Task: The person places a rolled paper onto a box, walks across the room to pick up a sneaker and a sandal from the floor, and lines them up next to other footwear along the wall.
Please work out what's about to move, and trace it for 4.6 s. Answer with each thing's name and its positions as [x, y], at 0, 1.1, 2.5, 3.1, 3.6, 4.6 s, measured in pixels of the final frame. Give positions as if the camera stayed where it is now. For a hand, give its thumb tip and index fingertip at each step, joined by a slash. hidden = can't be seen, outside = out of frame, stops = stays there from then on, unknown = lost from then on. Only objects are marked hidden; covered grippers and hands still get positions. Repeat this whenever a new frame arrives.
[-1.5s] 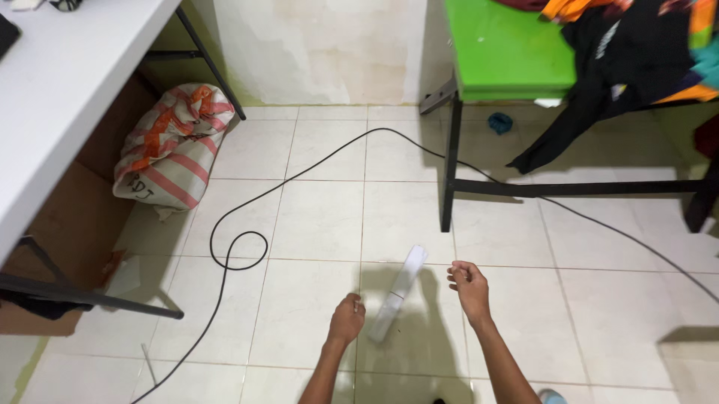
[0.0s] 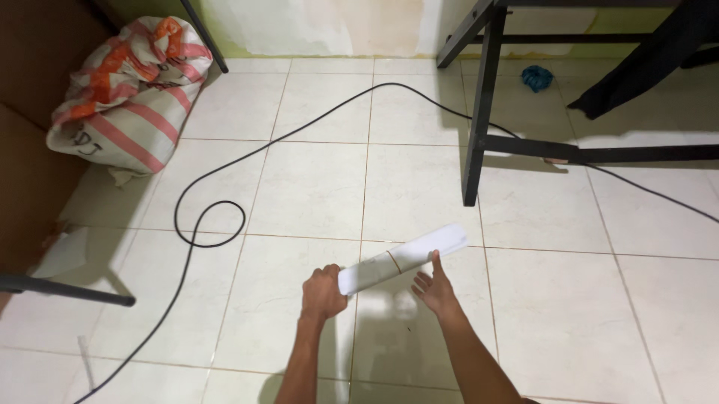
rolled white paper: [398, 261] [535, 264] outside outside outside outside
left hand: [340, 289]/[339, 273] [358, 182]/[382, 180] outside outside outside outside
right hand: [438, 255]/[435, 266] [644, 323]/[602, 295] outside unknown

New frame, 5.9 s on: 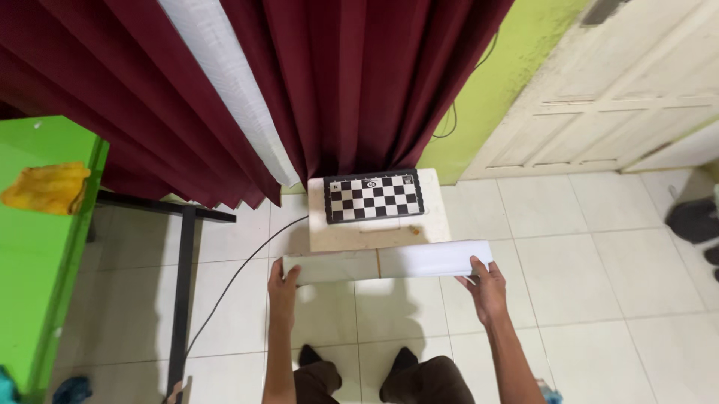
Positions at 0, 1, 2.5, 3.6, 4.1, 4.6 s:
rolled white paper: [386, 261] [372, 223] [369, 217] [421, 338] stops
left hand: [297, 268]/[294, 258] [327, 236]/[303, 221] [324, 235]/[322, 225] [417, 281]/[405, 299] [470, 307]/[468, 322] [515, 350]/[518, 354]
right hand: [474, 259]/[471, 255] [431, 218]/[440, 214] [404, 227]/[410, 223] [499, 282]/[489, 279] [532, 342]/[547, 327] outside

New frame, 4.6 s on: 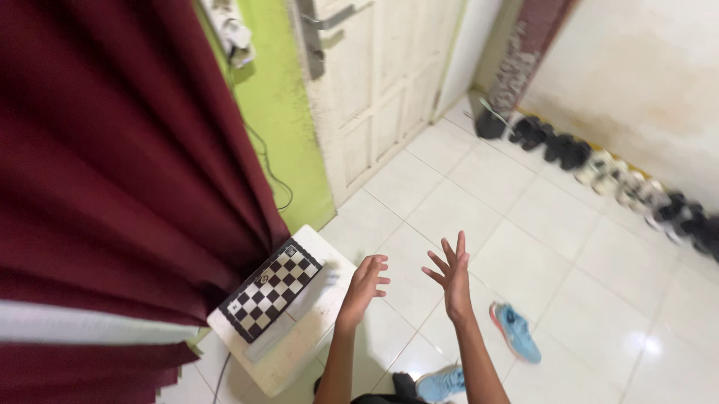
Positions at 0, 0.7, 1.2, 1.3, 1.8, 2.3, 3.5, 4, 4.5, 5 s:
light blue sneaker: [515, 332] [515, 332] [515, 332] [515, 332] [515, 332] [515, 332] [515, 332] [515, 332] [522, 368] [527, 360]
left hand: [377, 259]/[386, 260] [448, 306]/[454, 313] [500, 330]/[503, 339] [511, 332]/[513, 341] [540, 332]/[540, 341] [570, 289]/[545, 297] [573, 297]/[554, 301] [533, 338]/[531, 337] [504, 348]/[511, 341] [510, 348]/[509, 346]
right hand: [468, 253]/[464, 233] [565, 368]/[561, 333] outside/[623, 388] outside/[633, 394] outside/[659, 395] [645, 370]/[616, 357] [642, 393]/[640, 391] [562, 376]/[561, 378] [509, 356]/[498, 365] [514, 361]/[512, 368]

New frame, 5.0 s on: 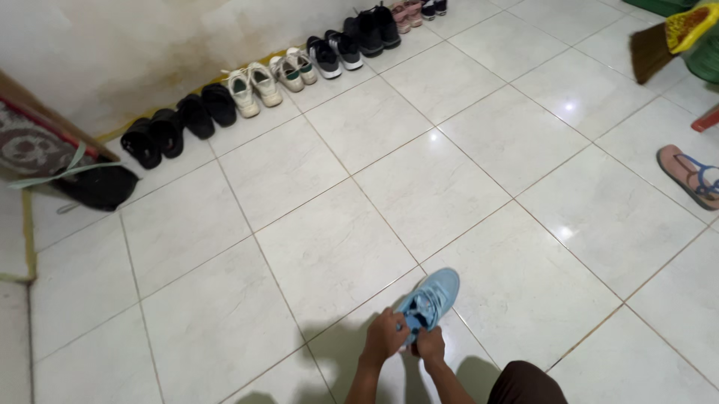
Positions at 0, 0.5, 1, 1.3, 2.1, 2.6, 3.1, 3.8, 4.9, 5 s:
light blue sneaker: [425, 305] [421, 245] [506, 197] [593, 155] outside outside outside outside outside outside
left hand: [405, 326]/[401, 324] [396, 289]/[379, 254] [451, 272]/[428, 201] [501, 251]/[477, 171] [624, 119]/[580, 82] outside outside outside outside outside
right hand: [421, 321]/[427, 326] [428, 296]/[429, 287] [505, 299]/[499, 294] [561, 273]/[566, 258] [655, 172]/[632, 167] outside/[663, 7] outside outside outside outside

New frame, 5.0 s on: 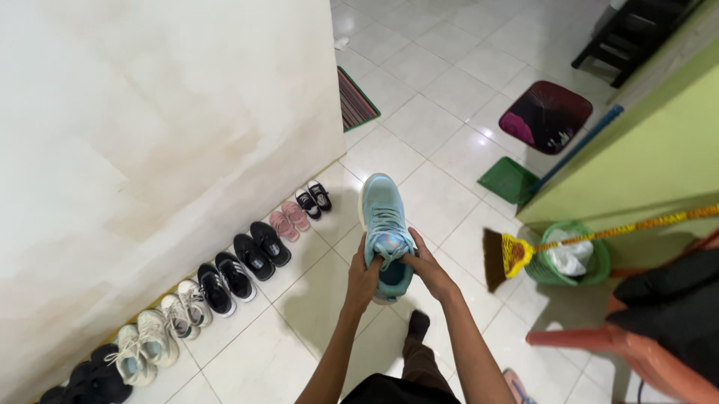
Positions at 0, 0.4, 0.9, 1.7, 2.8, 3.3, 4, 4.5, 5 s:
light blue sneaker: [385, 236] [400, 194] [378, 157] [348, 102] [341, 110] [326, 101] [325, 83] [330, 67] [332, 78]
left hand: [379, 255]/[367, 233] [394, 212]/[380, 197] [373, 180]/[362, 165] [329, 144]/[321, 148] [346, 151]/[326, 159] [335, 147]/[316, 159] [337, 140]/[320, 154] [344, 126]/[330, 145] [345, 131]/[338, 152]
right hand: [402, 255]/[410, 230] [414, 213]/[418, 195] [395, 180]/[397, 157] [358, 132]/[367, 112] [341, 123]/[339, 99] [331, 110]/[318, 100] [340, 110]/[327, 108] [341, 97]/[329, 96] [345, 106]/[337, 102]

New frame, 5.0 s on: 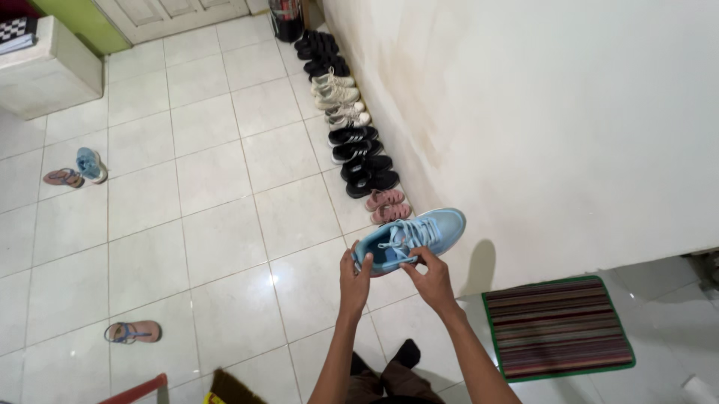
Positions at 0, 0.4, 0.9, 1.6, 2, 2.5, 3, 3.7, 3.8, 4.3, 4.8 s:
light blue sneaker: [408, 241] [407, 247] [415, 256] [416, 271] [415, 273] stops
left hand: [369, 255]/[356, 244] [370, 264]/[358, 252] [385, 269]/[376, 260] [390, 279]/[384, 272] [389, 289]/[385, 275] [394, 290]/[388, 281] [396, 293]/[387, 281] [358, 286]/[355, 283] [351, 286]/[349, 281] [296, 297]/[298, 288] [248, 319]/[251, 308]
right hand: [401, 268]/[410, 260] [400, 274]/[409, 266] [408, 276]/[414, 270] [413, 282]/[417, 278] [415, 284]/[417, 279] [414, 292]/[417, 284] [413, 293]/[417, 280] [381, 269]/[378, 265] [374, 266]/[371, 261] [324, 266]/[321, 265] [267, 282]/[264, 282]

